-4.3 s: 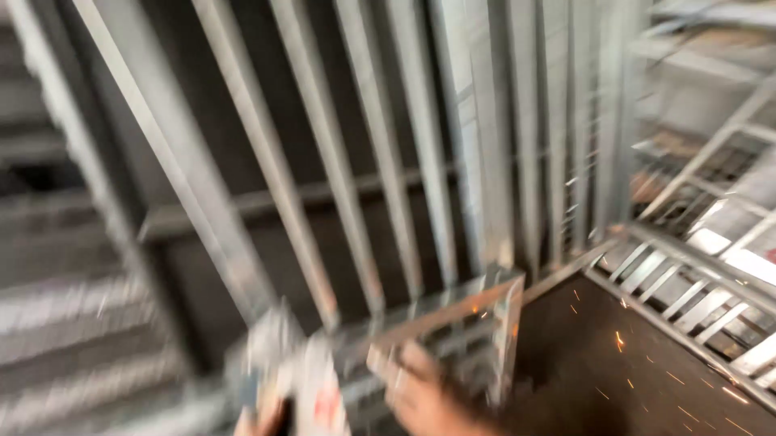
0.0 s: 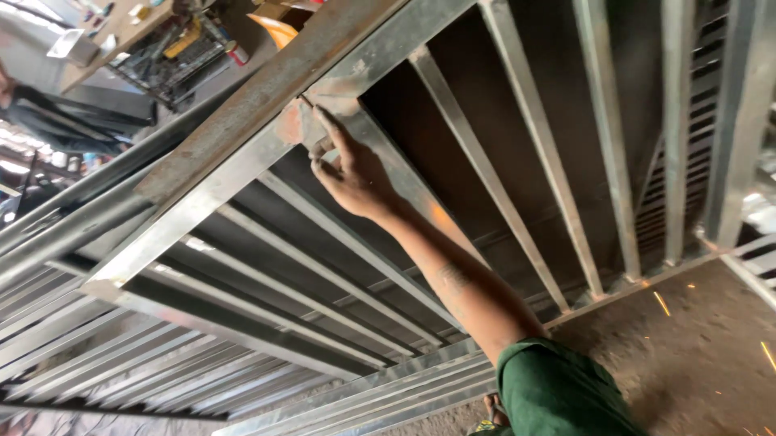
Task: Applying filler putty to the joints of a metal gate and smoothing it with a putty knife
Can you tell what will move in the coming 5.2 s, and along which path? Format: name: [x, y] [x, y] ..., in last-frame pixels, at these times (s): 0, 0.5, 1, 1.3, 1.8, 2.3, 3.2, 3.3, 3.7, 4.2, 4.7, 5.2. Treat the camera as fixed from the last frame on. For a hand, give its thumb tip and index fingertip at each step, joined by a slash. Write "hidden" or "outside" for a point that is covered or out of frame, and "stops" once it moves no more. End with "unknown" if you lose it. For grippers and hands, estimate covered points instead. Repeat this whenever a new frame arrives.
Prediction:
blue-handled steel putty scraper: hidden hidden hidden [237, 426] outside outside outside outside outside outside outside outside
right hand: [319, 164]/[318, 107] [404, 119]/[427, 76] [368, 204]/[372, 172] [347, 392]/[329, 376] outside outside outside outside outside outside outside outside

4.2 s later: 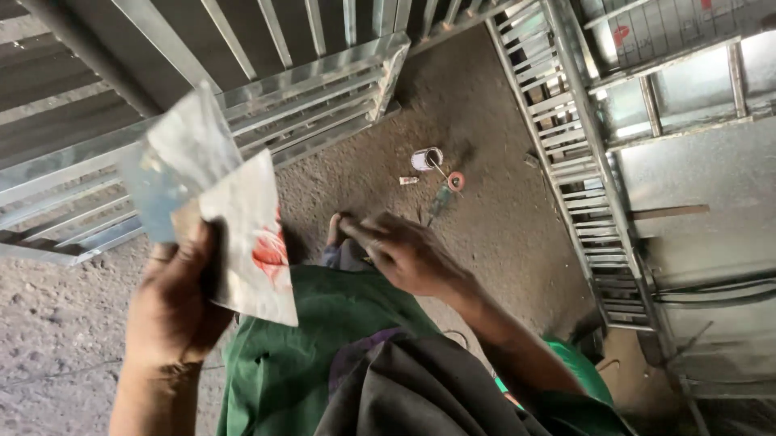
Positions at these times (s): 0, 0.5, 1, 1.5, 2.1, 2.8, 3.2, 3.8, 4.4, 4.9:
steel putty scraper with red filler: [247, 242] [301, 220] [353, 179] [482, 171] [461, 24] [445, 11] [407, 4] [401, 53] [395, 92] [396, 91]
blue-handled steel putty scraper: [179, 163] [287, 138] [328, 101] [501, 151] [548, 36] [474, 8] [466, 55] [433, 55] [427, 67] [436, 80]
narrow slatted metal gate panel: [230, 133] [230, 133] [230, 133] [230, 133] [230, 133] [230, 133] [230, 133] [268, 119] [280, 151] [279, 150]
left hand: [208, 232]/[207, 203] [297, 196]/[291, 223] [336, 157]/[338, 180] [501, 166]/[482, 171] [468, 3]/[450, 18] outside/[438, 13] outside/[399, 7] [380, 73]/[373, 75] [392, 93]/[386, 93] [392, 92]/[387, 93]
right hand: [373, 243]/[349, 222] [455, 216]/[468, 169] [519, 158]/[539, 111] [514, 148]/[508, 142] [548, 53]/[555, 44] [472, 20]/[464, 10] [475, 62]/[463, 52] [438, 61]/[433, 50] [429, 73]/[428, 63] [437, 84]/[435, 72]

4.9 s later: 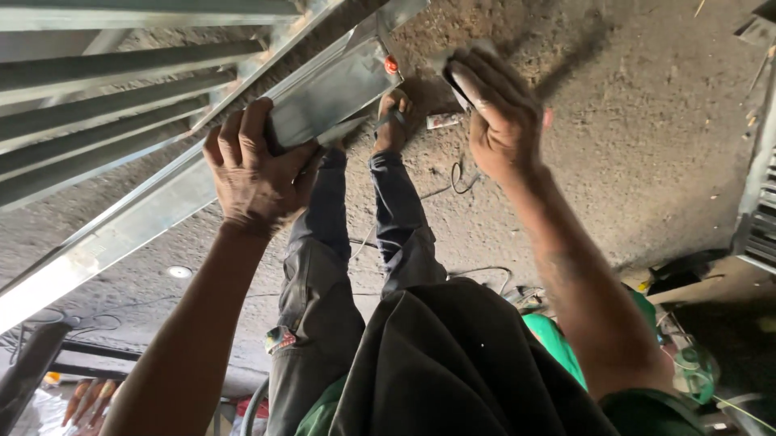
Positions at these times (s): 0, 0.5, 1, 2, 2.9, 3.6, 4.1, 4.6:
blue-handled steel putty scraper: [458, 80] [440, 50] [430, 79] [406, 61] [422, 68] [463, 98] [419, 62] [431, 49]
left hand: [324, 148]/[312, 143] [321, 152]/[313, 147] [327, 153]/[320, 149] [328, 154]/[325, 141] [331, 156]/[317, 153] [330, 154]/[321, 151] [335, 153]/[322, 146] [339, 160]/[324, 157]
right hand: [466, 80]/[450, 69] [432, 99]/[404, 82] [447, 83]/[426, 68] [439, 67]/[412, 42] [453, 79]/[427, 68] [460, 124]/[440, 117] [437, 71]/[412, 59] [458, 63]/[429, 40]

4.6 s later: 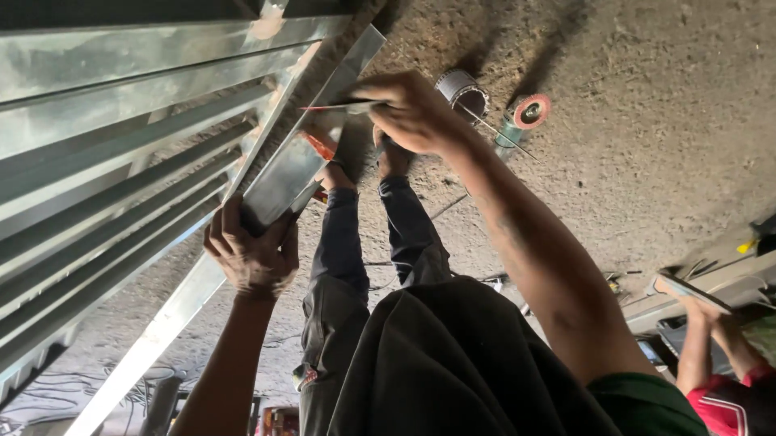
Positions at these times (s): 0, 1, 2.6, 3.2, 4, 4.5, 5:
steel putty scraper with red filler: [306, 197] [295, 200] [266, 230] [389, 324] outside hidden hidden
blue-handled steel putty scraper: [342, 108] [343, 84] [435, 294] outside hidden hidden hidden
narrow slatted metal gate panel: [206, 272] [193, 285] [191, 233] stops
left hand: [300, 219]/[289, 218] [288, 216]/[287, 205] [254, 239]/[248, 247] [369, 381]/[378, 360] outside unknown
right hand: [372, 111]/[337, 101] [315, 166]/[318, 146] [451, 306]/[456, 281] outside unknown

